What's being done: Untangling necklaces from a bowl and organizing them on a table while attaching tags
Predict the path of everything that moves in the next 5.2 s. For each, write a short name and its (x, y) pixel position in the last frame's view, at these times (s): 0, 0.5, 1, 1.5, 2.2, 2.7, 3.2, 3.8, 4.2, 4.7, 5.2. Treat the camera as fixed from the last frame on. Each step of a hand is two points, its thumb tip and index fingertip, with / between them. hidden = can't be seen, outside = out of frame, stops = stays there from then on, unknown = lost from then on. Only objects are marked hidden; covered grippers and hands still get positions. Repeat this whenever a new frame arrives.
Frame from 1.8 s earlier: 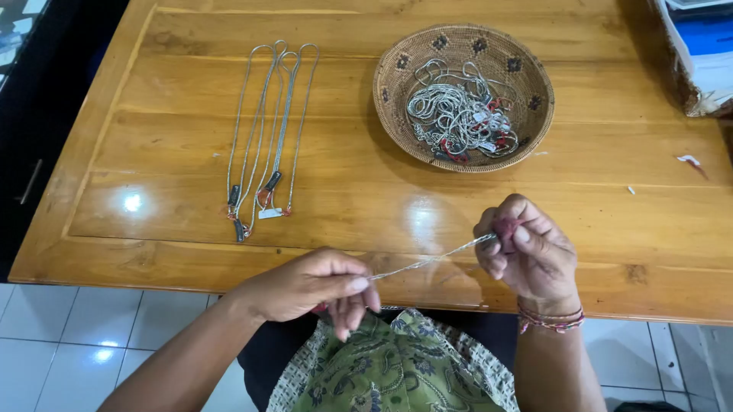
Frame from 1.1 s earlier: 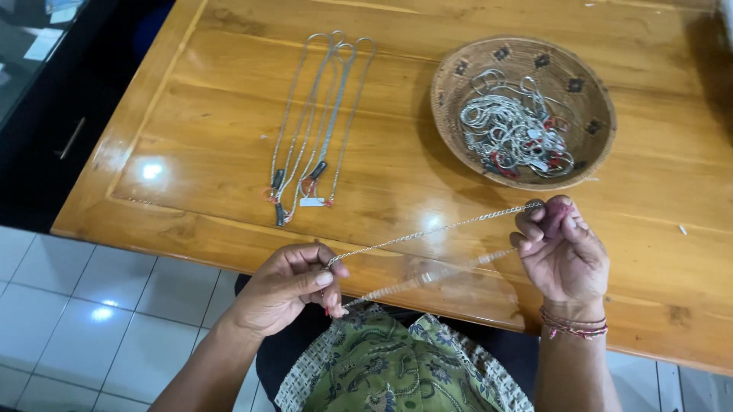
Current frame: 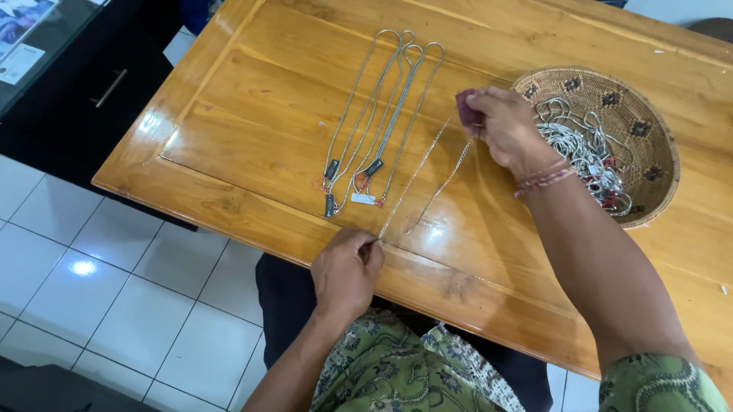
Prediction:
flat-link silver chain necklace: (426, 183) (422, 165) (424, 163) (421, 162) (419, 122) (427, 115) (434, 122) stops
small maroon cloth: (467, 109) (445, 98) (462, 193) (460, 201) (460, 201) hidden hidden (549, 239) hidden hidden hidden
thick silver chain necklace with tag: hidden hidden hidden hidden hidden hidden hidden hidden hidden (635, 136) outside
left hand: (378, 245)/(376, 246) (383, 233)/(384, 217) (392, 241)/(393, 219) (405, 236)/(395, 215) (409, 196)/(399, 171) (408, 203)/(401, 183) (508, 180)/(507, 177) (525, 164)/(520, 159) (587, 135)/(575, 137) (674, 79)/(679, 76) outside
right hand: (470, 99)/(469, 99) (446, 92)/(445, 95) (455, 197)/(457, 196) (448, 102)/(443, 103) (459, 66)/(451, 66) (472, 224)/(468, 222) (534, 242)/(532, 239) (546, 237)/(541, 235) (538, 240)/(534, 235) (556, 242)/(548, 238) (572, 252)/(563, 245)

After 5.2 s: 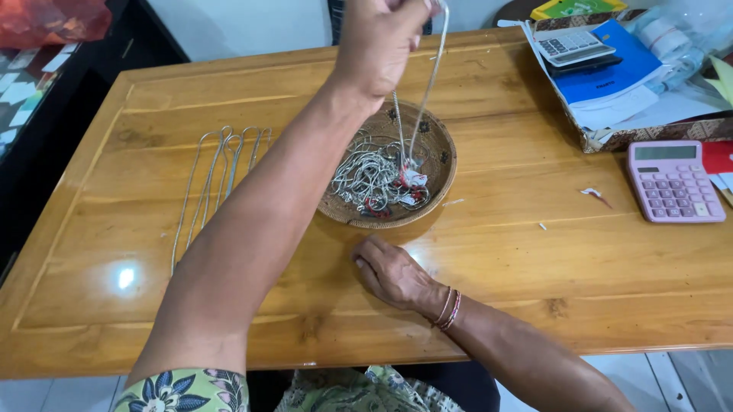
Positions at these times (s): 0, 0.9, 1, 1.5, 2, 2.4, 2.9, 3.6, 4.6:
small maroon cloth: hidden hidden hidden (510, 202) (493, 234) (484, 252) (432, 285) (305, 300) (343, 287)
thick silver chain necklace with tag: (419, 103) (420, 125) (437, 122) (408, 212) (381, 281) (386, 275) (382, 278) (378, 271) (387, 269)
left hand: (439, 3)/(420, 18) (387, 178)/(393, 182) (381, 173)/(392, 183) (315, 218)/(329, 233) (313, 310)/(306, 312) (298, 318)/(284, 309) (307, 327)/(312, 318) (315, 332)/(314, 315) (318, 336)/(313, 328)
right hand: (358, 259)/(355, 256) (438, 34)/(431, 91) (471, 5)/(459, 71) (506, 170)/(494, 189) (452, 250)/(451, 255) (478, 257)/(483, 235) (424, 290)/(425, 282) (311, 303)/(308, 300) (338, 286)/(332, 285)

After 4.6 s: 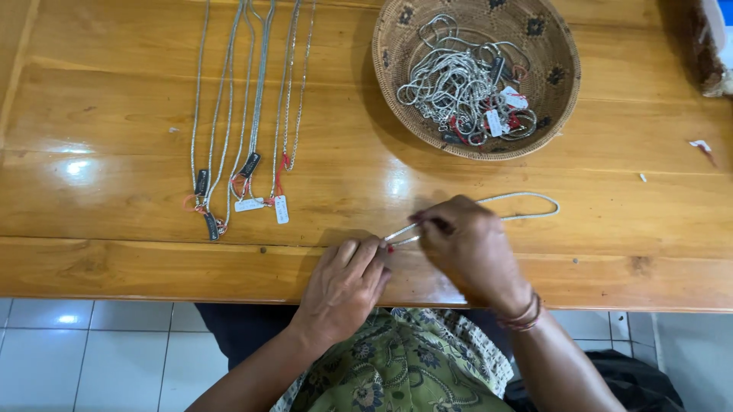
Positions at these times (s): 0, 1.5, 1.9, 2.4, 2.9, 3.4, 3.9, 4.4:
small maroon cloth: (433, 224) (444, 225) (453, 214) (480, 209) (527, 205) (410, 244) (459, 232) (497, 234)
thick silver chain necklace with tag: (487, 209) (513, 206) (510, 204) (458, 222) (467, 221) (477, 218) (472, 218) (469, 228)
left hand: (389, 273)/(381, 264) (416, 234)/(399, 230) (412, 232)/(391, 229) (407, 231)/(384, 233) (404, 227)/(375, 231) (391, 264)/(390, 256) stops
right hand: (424, 222)/(415, 220) (440, 230)/(433, 225) (454, 222)/(453, 216) (477, 214)/(478, 207) (521, 206)/(521, 199) (408, 246)/(405, 240) (451, 235)/(448, 233) (496, 234)/(486, 229)

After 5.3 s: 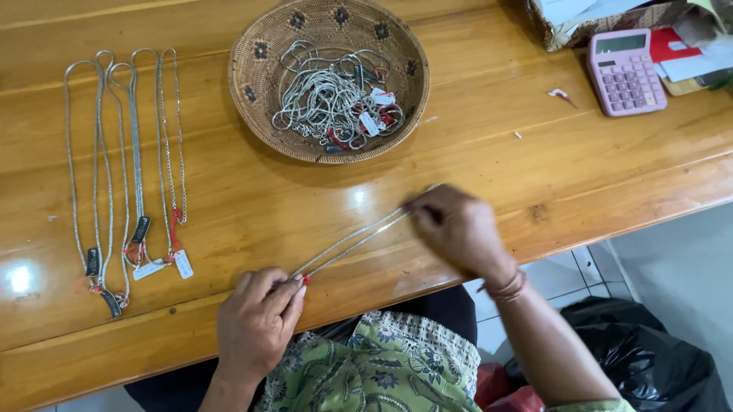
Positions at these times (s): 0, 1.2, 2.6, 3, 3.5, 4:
small maroon cloth: (415, 207) (477, 192) (467, 182) (450, 203) (461, 194) (282, 257)
left hand: (304, 288)/(299, 279) (306, 286)/(305, 282) (266, 252)/(262, 259) (291, 288)/(284, 260) (286, 299)/(274, 261) (293, 286)/(279, 261)
right hand: (414, 209)/(406, 206) (489, 194)/(469, 186) (454, 175)/(451, 171) (442, 201)/(436, 194) (453, 191)/(451, 173) (294, 257)/(287, 254)

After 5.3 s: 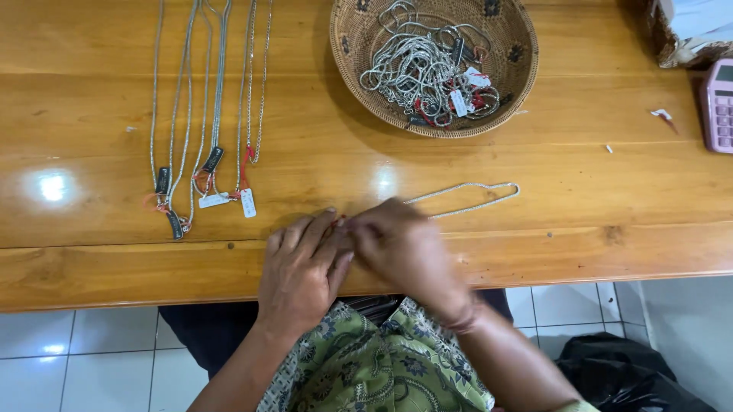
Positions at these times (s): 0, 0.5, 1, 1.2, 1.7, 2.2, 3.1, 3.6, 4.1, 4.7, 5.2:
small maroon cloth: (349, 228) (357, 236) (427, 223) (506, 204) (435, 196) (478, 197) (555, 197) (518, 197) (483, 228) (503, 197) (423, 211)
thick silver chain necklace with tag: (441, 203) (437, 205) (423, 209) (431, 207) (420, 211) (434, 212) (442, 211) (420, 214) (426, 215) (453, 215) (415, 235)
left hand: (352, 247)/(343, 225) (353, 247)/(344, 226) (349, 252)/(343, 225) (349, 253)/(345, 226) (376, 241)/(379, 214) (383, 255)/(377, 214) (374, 233)/(371, 219) (493, 266)/(491, 221) (486, 305)/(479, 245) (473, 325)/(467, 264) (406, 222)/(399, 205)
right hand: (354, 228)/(348, 227) (355, 237)/(354, 232) (426, 224)/(421, 218) (502, 209)/(495, 200) (439, 198)/(431, 194) (475, 198)/(464, 189) (556, 195)/(555, 190) (516, 197)/(512, 190) (486, 229)/(480, 225) (508, 201)/(498, 195) (425, 209)/(425, 207)

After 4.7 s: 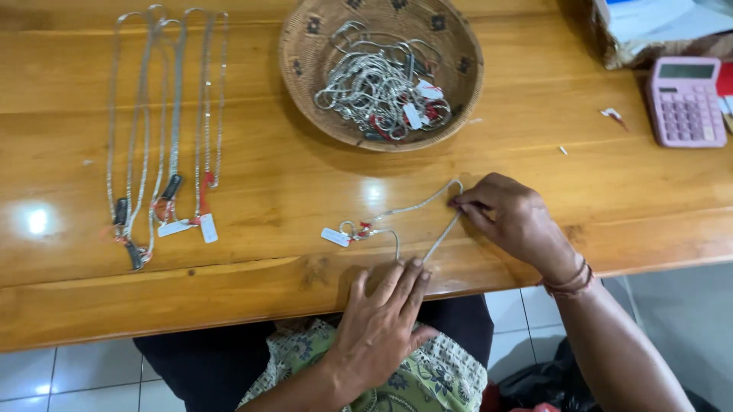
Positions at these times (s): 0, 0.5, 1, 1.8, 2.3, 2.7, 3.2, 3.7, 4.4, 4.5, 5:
small maroon cloth: (458, 203) (382, 221) (418, 220) (378, 256) (414, 241) (417, 245) (428, 273) (431, 283) (435, 269) (430, 276) (418, 297)
thick silver chain necklace with tag: (412, 223) (378, 245) (398, 242) (387, 250) (392, 259) (391, 252) (404, 249) (388, 250) (384, 258) (386, 257) (372, 259)
left hand: (440, 332)/(429, 271) (369, 233)/(362, 217) (392, 260)/(405, 251) (390, 277)/(401, 268) (392, 285)/(407, 256) (392, 284)/(399, 235) (369, 286)/(400, 232) (355, 267)/(387, 224) (350, 275)/(380, 229) (350, 277)/(383, 228) (350, 255)/(394, 229)
right hand: (462, 206)/(453, 201) (383, 219)/(383, 217) (408, 216)/(403, 209) (385, 252)/(383, 249) (401, 234)/(400, 228) (407, 242)/(403, 238) (387, 268)/(415, 256) (405, 271)/(408, 268) (407, 258)/(410, 246) (387, 275)/(406, 246) (383, 287)/(384, 275)

